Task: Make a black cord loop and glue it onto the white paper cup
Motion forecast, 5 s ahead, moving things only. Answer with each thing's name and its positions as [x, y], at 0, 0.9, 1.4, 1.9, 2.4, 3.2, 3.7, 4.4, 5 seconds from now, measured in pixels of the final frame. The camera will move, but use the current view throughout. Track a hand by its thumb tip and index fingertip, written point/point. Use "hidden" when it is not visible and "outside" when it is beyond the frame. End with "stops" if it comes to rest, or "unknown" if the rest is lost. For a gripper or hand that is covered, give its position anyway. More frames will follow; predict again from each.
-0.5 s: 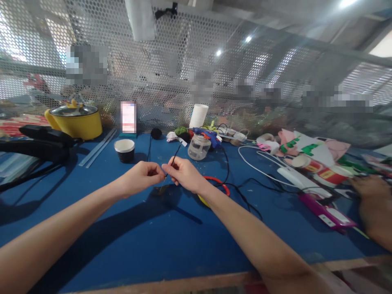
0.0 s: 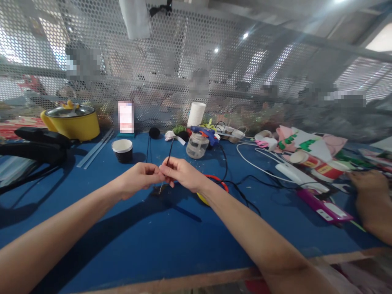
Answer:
left hand: [169, 175]/[167, 182] [167, 177]/[165, 181] [165, 176]/[161, 181] [167, 176]/[162, 181] [164, 177]/[160, 181] [167, 177]/[165, 182] [162, 175]/[159, 179] [164, 176]/[157, 180] [165, 176]/[162, 180]

